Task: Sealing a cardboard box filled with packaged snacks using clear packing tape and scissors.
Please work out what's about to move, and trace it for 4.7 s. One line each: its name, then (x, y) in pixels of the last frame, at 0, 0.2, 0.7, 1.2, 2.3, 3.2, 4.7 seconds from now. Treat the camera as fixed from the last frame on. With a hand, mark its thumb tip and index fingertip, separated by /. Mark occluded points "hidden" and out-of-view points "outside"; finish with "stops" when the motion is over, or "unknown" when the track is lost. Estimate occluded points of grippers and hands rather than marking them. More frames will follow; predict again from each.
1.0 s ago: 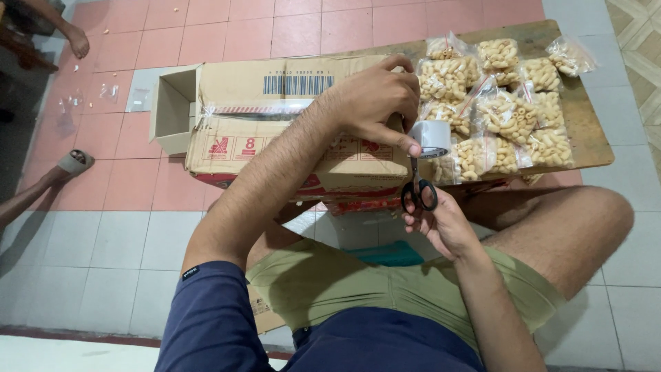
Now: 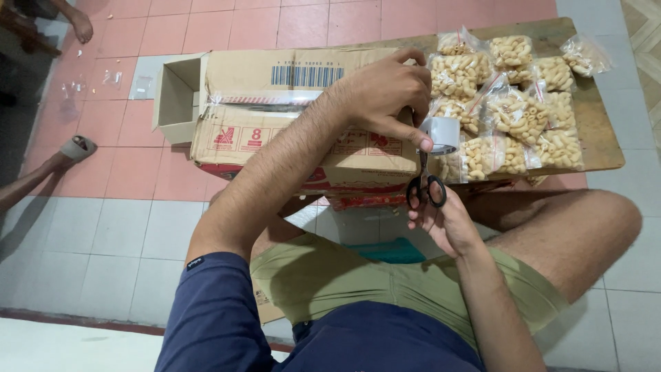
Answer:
black-handled scissors: (423, 177) (424, 171) (424, 170) (426, 165) (435, 156) (491, 150) (547, 169)
roll of clear packing tape: (441, 134) (441, 134) (441, 133) (442, 132) (433, 120) stops
left hand: (428, 151)/(406, 127) (429, 150)/(406, 126) (430, 150)/(405, 125) (430, 151)/(406, 127) (425, 153)/(409, 128) (430, 181)/(409, 144) (192, 171)/(225, 174)
right hand: (434, 185)/(418, 194) (434, 177)/(419, 189) (431, 176)/(419, 189) (432, 171)/(421, 183) (443, 160)/(430, 172) (487, 160)/(475, 157) (413, 174)/(384, 143)

